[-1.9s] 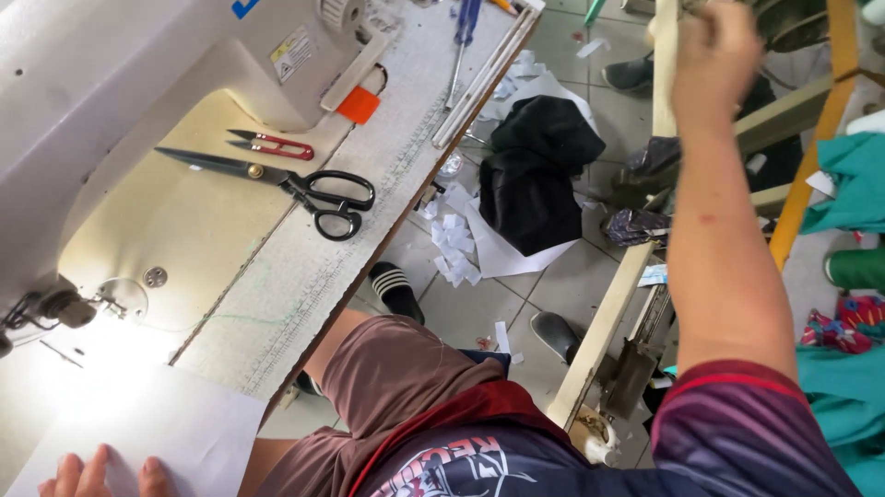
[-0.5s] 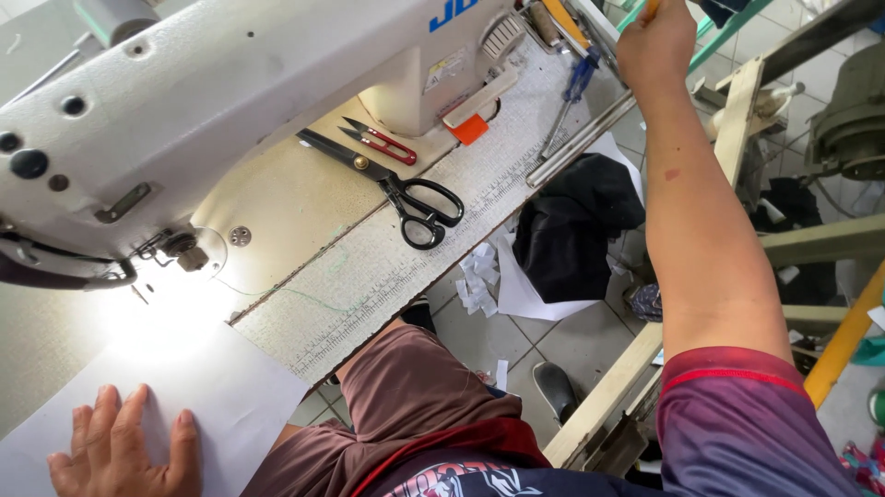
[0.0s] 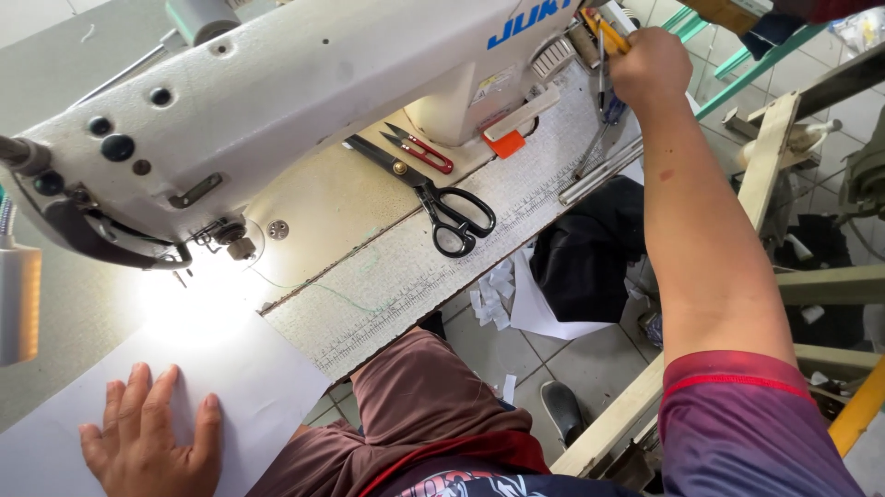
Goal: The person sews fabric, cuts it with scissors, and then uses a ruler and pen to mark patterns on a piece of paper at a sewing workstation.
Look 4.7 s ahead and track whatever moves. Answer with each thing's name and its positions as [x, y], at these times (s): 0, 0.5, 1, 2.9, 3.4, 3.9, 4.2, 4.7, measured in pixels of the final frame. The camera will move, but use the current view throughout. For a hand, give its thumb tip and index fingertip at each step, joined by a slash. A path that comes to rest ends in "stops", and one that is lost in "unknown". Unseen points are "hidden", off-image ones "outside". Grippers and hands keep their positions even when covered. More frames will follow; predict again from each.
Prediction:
yellow wooden ruler: [606, 30] [625, 23] [630, 26] hidden [619, 43] [488, 225] [420, 320] [225, 419]
large white paper sheet: [159, 421] [159, 421] [159, 421] [159, 421] [159, 421] outside outside outside
left hand: [206, 396]/[169, 375] [210, 398]/[169, 372] [208, 397]/[169, 371] [202, 399]/[167, 372] [201, 401]/[166, 373] [167, 419]/[103, 391] [179, 405]/[93, 379] [206, 426]/[121, 383]
right hand: [624, 70]/[626, 72] [632, 55]/[644, 62] [620, 57]/[647, 42] unknown

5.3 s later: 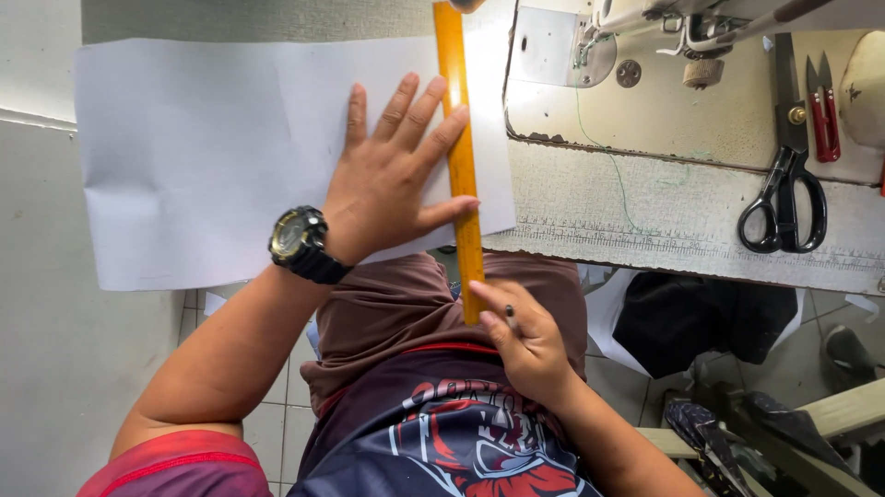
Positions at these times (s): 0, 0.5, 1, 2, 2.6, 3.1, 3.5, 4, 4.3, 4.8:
yellow wooden ruler: [460, 163] [443, 163] [455, 161] [444, 164] stops
ballpoint pen with black ends: [512, 320] [512, 249] [503, 235] [514, 84] [510, 129] [535, 248] [508, 170] [507, 120] [506, 82] [546, 317]
large white paper sheet: [297, 156] [258, 140] stops
left hand: [477, 205]/[463, 111] [462, 213]/[447, 107] [478, 214]/[457, 103] [461, 228]/[447, 115] stops
right hand: [490, 313]/[474, 285] [492, 223]/[480, 204] [491, 205]/[470, 192] [485, 62]/[487, 60] [479, 105]/[475, 118] [505, 239]/[496, 225] [474, 197]/[474, 206] [483, 7]/[471, 22] [468, 65]/[477, 58] [501, 300]/[490, 292]

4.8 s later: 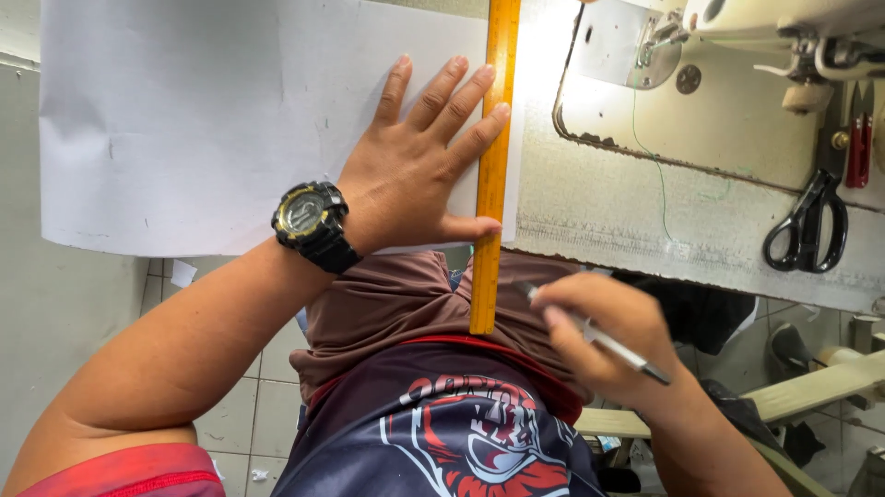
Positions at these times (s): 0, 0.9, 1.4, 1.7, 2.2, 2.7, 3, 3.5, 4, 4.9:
yellow wooden ruler: [492, 163] [283, 63] [279, 18] outside outside [306, 28] [310, 19] outside outside [333, 8]
ballpoint pen with black ends: [599, 335] [587, 193] [536, 202] [544, 190] stops
left hand: [498, 236]/[504, 110] [379, 39]/outside [391, 41]/[417, 12] [455, 43]/[468, 42] [471, 44]/[471, 70] [490, 64]/[506, 10] [497, 36]/outside [511, 28]/[517, 2] [509, 19]/outside [498, 21]/outside
right hand: [551, 314]/[537, 303] [564, 187]/[557, 142] [503, 216]/[515, 164] [511, 202]/[519, 146] [511, 199]/[521, 143] [509, 202]/[520, 145] [511, 195]/[526, 149] [511, 194]/[528, 148] [510, 192]/[525, 146] [511, 199]/[521, 145]

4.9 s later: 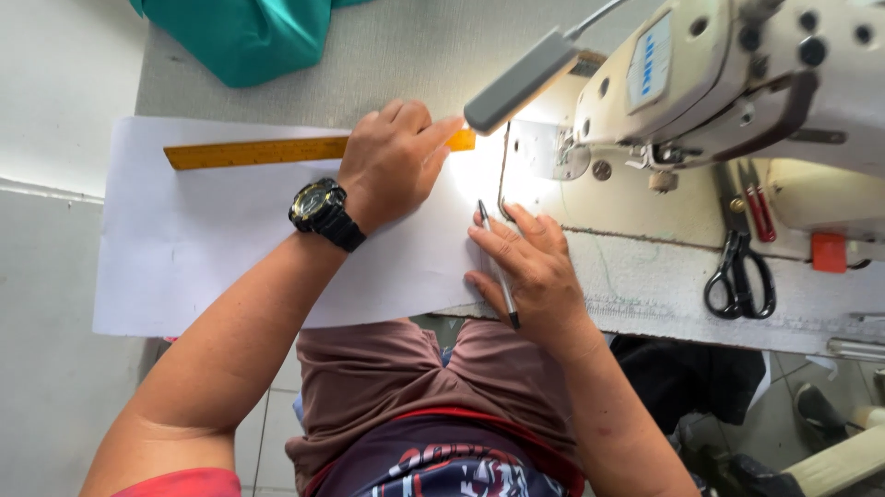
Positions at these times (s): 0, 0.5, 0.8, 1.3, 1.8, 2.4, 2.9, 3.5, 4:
ballpoint pen with black ends: [498, 264] [498, 260] [500, 259] [478, 213] [478, 203] [477, 204] [476, 203] [477, 207] [484, 247]
right hand: [469, 275]/[470, 231] [470, 267]/[476, 232] [470, 265]/[475, 228] [470, 197]/[469, 185] [469, 189]/[464, 176] [468, 189]/[463, 177] [468, 188]/[463, 177] [468, 189]/[465, 180] [472, 232]/[466, 209]

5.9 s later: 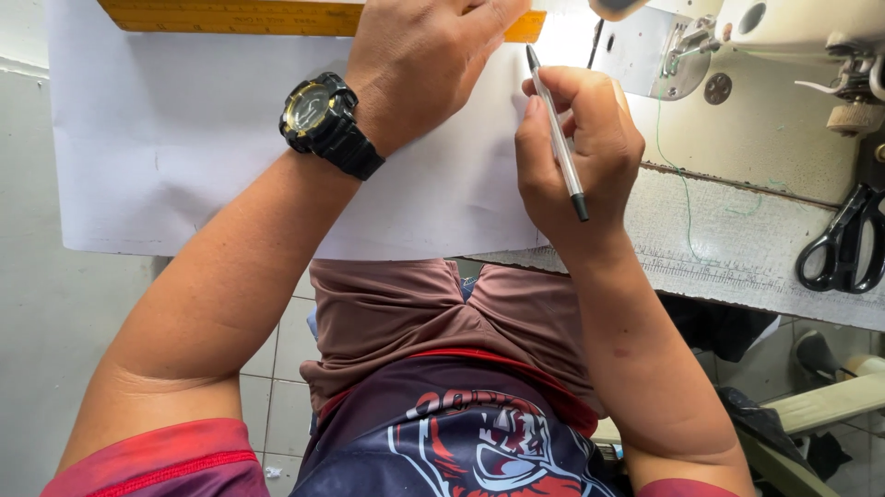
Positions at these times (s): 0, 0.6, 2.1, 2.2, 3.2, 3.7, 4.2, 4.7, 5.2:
yellow wooden ruler: hidden [321, 18] [319, 14] [322, 12] [346, 140] [364, 198] [378, 198] stops
ballpoint pen with black ends: [557, 133] [539, 125] [670, 211] [647, 215] [584, 175] [586, 170] stops
large white paper sheet: [304, 124] [304, 124] [299, 134] [310, 134] [335, 87] [333, 93] [321, 103] stops
right hand: [537, 107]/[537, 84] [526, 96]/[520, 89] [645, 179]/[647, 153] [625, 185]/[621, 158] [573, 170]/[565, 130] [567, 164]/[560, 127] [573, 163]/[564, 129] stops

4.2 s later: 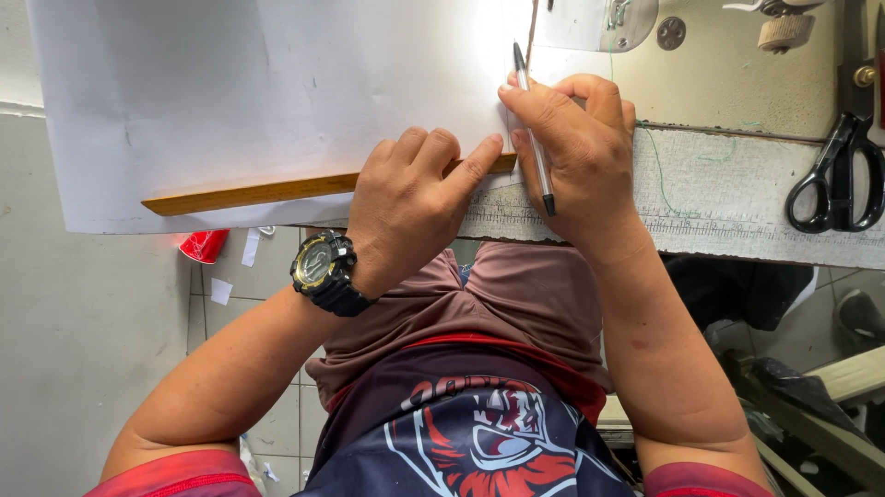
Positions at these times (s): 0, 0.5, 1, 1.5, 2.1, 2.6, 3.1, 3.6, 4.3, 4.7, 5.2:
yellow wooden ruler: [332, 185] [331, 183] [331, 183] [329, 184] [325, 182] [324, 184] [322, 183] [325, 182] [306, 187] stops
ballpoint pen with black ends: [534, 128] [534, 129] [534, 128] [578, 203] [534, 249] [535, 247] [550, 250] [538, 252] [533, 255] [534, 256] [522, 252]
left hand: [462, 164]/[497, 138] [465, 162]/[495, 137] [468, 162]/[496, 137] [472, 161]/[493, 139] [461, 157]/[489, 140] [467, 158]/[491, 138] [476, 158]/[490, 139] [455, 163]/[492, 138] [433, 170]/[475, 141] stops
right hand: [521, 128]/[505, 94] [522, 128]/[503, 95] [522, 125]/[502, 96] [559, 179]/[565, 135] [507, 206]/[499, 199] [511, 202]/[499, 198] [518, 206]/[508, 202] [508, 210]/[499, 206] [507, 211]/[498, 206] [507, 211]/[498, 206] [492, 209]/[484, 202]

